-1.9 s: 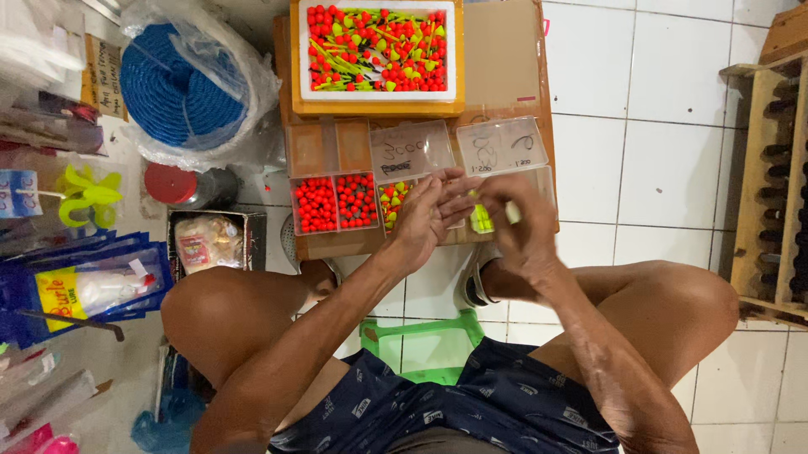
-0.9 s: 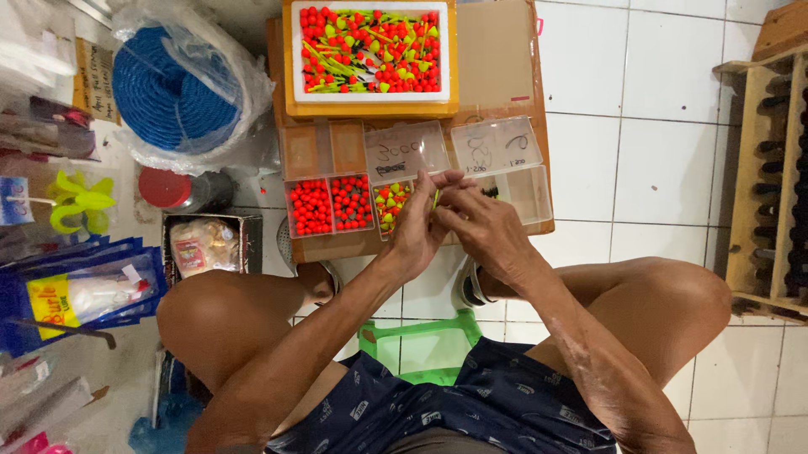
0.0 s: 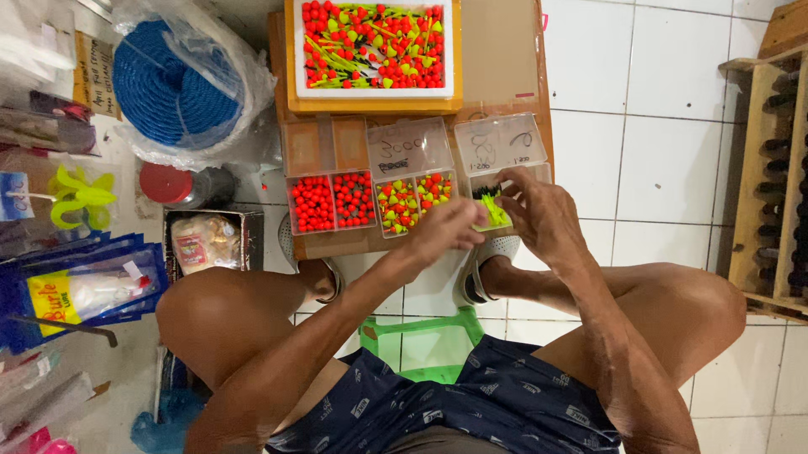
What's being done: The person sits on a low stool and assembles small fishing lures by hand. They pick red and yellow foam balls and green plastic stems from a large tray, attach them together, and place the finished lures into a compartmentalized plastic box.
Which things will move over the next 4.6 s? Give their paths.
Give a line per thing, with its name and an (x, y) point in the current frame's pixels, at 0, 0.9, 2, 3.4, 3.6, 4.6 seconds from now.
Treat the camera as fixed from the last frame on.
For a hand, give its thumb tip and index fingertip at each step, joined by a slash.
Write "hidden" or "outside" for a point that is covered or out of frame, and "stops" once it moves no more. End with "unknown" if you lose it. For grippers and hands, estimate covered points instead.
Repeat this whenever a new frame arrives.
left hand: (472, 202)/(485, 210) (488, 251)/(490, 232) (487, 252)/(492, 234) (485, 256)/(495, 229) (482, 254)/(495, 231) (451, 258)/(461, 252)
right hand: (503, 200)/(496, 180) (498, 209)/(494, 212) (495, 192)/(495, 191) (496, 202)/(498, 199) (493, 194)/(493, 190) (332, 60)/(324, 34)

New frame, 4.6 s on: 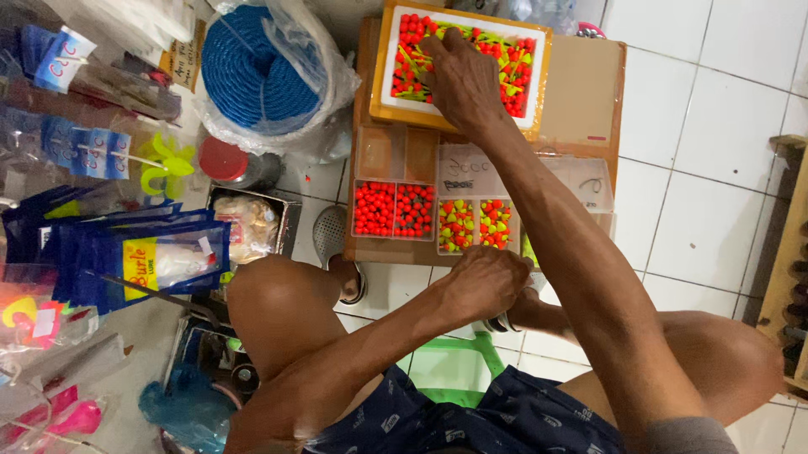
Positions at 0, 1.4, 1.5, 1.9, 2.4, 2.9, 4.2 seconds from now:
bunch of yellow-green stems with black tips: hidden hidden hidden (440, 70) (452, 57) (470, 54) (530, 235)
left hand: (504, 284)/(514, 280) (500, 286)/(517, 283) (506, 286)/(518, 281) (503, 283)/(514, 281) (507, 244)/(515, 246) (463, 144)/(460, 120) (518, 243)/(528, 245)
right hand: (427, 72)/(427, 47) (442, 76)/(443, 76) (449, 79)/(451, 84) (453, 79)/(455, 82) (455, 69)/(482, 79) (470, 72)/(506, 80) (537, 236)/(542, 227)

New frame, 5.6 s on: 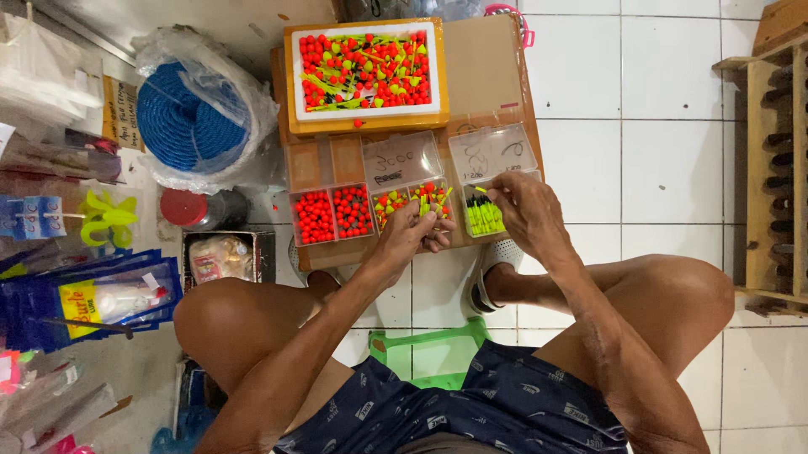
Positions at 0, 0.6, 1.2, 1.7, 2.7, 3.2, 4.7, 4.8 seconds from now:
bunch of yellow-green stems with black tips: (433, 206) (440, 209) (436, 211) (428, 204) (439, 211) (441, 213) (449, 218) (451, 215)
left hand: (434, 212)/(439, 213) (442, 217)/(446, 220) (440, 215)/(452, 216) (433, 210)/(447, 208) (445, 221)/(459, 214) (445, 223)/(460, 214) (455, 228)/(467, 223) (455, 225)/(468, 222)
right hand: (491, 193)/(489, 190) (490, 218)/(488, 215) (468, 214)/(462, 219) (488, 203)/(487, 202) (493, 211)/(471, 202) (494, 210)/(476, 200) (455, 210)/(455, 204) (460, 209)/(457, 205)

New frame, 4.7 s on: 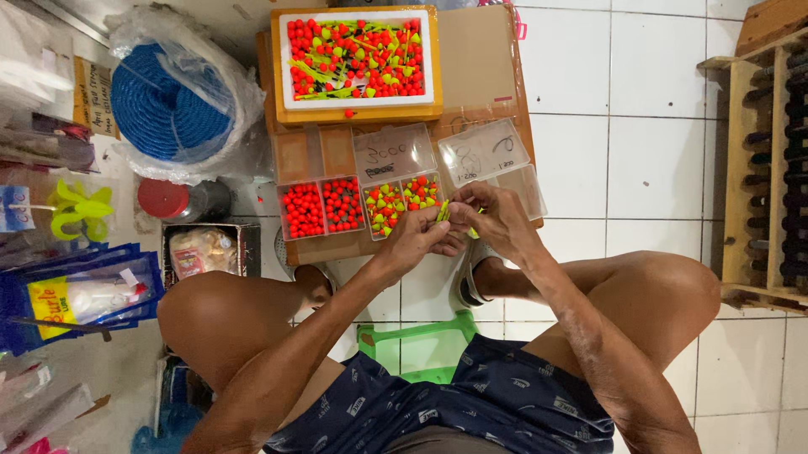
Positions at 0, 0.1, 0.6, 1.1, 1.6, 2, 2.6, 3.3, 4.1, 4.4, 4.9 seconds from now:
left hand: (448, 222)/(460, 218) (449, 220)/(461, 216) (445, 217)/(458, 215) (441, 216)/(457, 209) (441, 218)/(458, 207) (438, 213)/(455, 204) (438, 213)/(452, 205) (446, 218)/(439, 194) (442, 206)/(439, 205) (448, 208)/(442, 209) (438, 197)/(438, 200)
right hand: (450, 205)/(449, 198) (455, 204)/(451, 199) (497, 203)/(495, 197) (493, 208)/(475, 205) (500, 211)/(475, 199) (471, 240)/(472, 224) (464, 215)/(460, 203) (453, 207)/(448, 203) (448, 218)/(439, 183) (452, 216)/(442, 195) (490, 182)/(483, 176)

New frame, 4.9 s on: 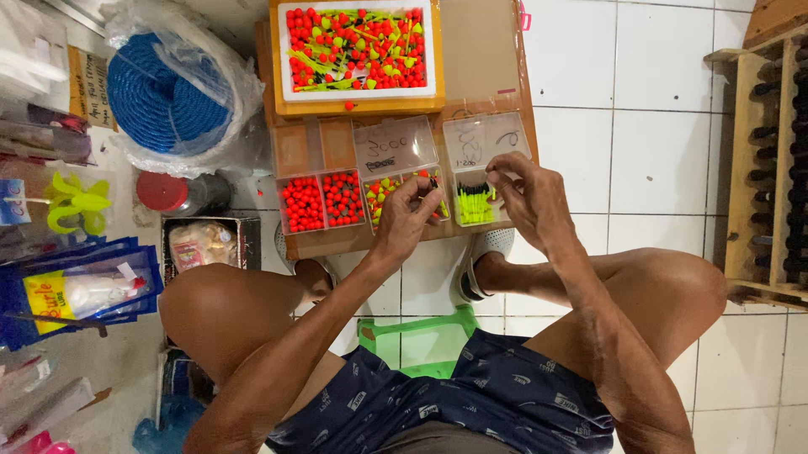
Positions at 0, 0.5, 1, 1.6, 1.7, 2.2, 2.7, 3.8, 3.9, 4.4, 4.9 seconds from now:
bunch of yellow-green stems with black tips: (432, 197) (439, 203) (441, 204) (441, 208) (442, 209) (442, 206) (447, 209) (448, 212) (449, 213) (452, 215) (460, 224)
left hand: (439, 191)/(439, 195) (441, 197)/(441, 202) (444, 198)/(443, 203) (444, 198)/(445, 204) (444, 200)/(443, 204) (445, 203)/(444, 205) (448, 208)/(442, 196) (450, 214)/(449, 191) (450, 212)/(449, 191) (449, 208)/(450, 194) (457, 220)/(453, 194)
right hand: (492, 176)/(485, 170) (490, 194)/(486, 186) (489, 188)/(494, 186) (477, 192)/(469, 191) (479, 195)/(468, 192) (480, 197)/(470, 193) (450, 201)/(445, 191) (497, 189)/(493, 183) (502, 187)/(498, 179) (482, 196)/(480, 194) (454, 213)/(454, 207)

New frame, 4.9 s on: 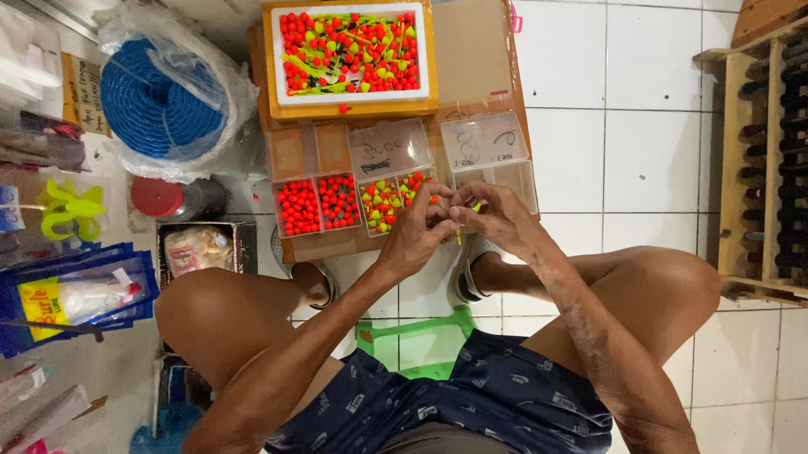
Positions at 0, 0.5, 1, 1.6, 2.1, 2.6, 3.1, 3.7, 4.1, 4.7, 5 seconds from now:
bunch of yellow-green stems with black tips: (457, 224) (472, 209) (472, 209) (472, 209) (472, 209) (472, 209) (472, 209) (472, 209) (472, 209) hidden hidden
bunch of yellow-green stems with black tips: hidden hidden hidden hidden hidden hidden (322, 47) (327, 30) (385, 166) (414, 201) (432, 208)
left hand: (454, 221)/(449, 195) (448, 210)/(451, 193) (447, 212)/(452, 194) (455, 242)/(458, 240) (461, 241)/(461, 246) (462, 242)/(462, 247) (440, 231)/(452, 228) (419, 173)/(424, 172) (383, 142)/(408, 147) (411, 169)/(443, 184) (437, 194)/(449, 188)
right hand: (450, 214)/(450, 208) (483, 196)/(482, 189) (483, 201)/(480, 186) (390, 116)/(389, 110) (314, 74)/(308, 60) (324, 72)/(323, 67) (330, 54)/(336, 61) (339, 44)/(357, 48) (400, 178)/(384, 175) (433, 200)/(426, 199) (444, 203)/(449, 205)

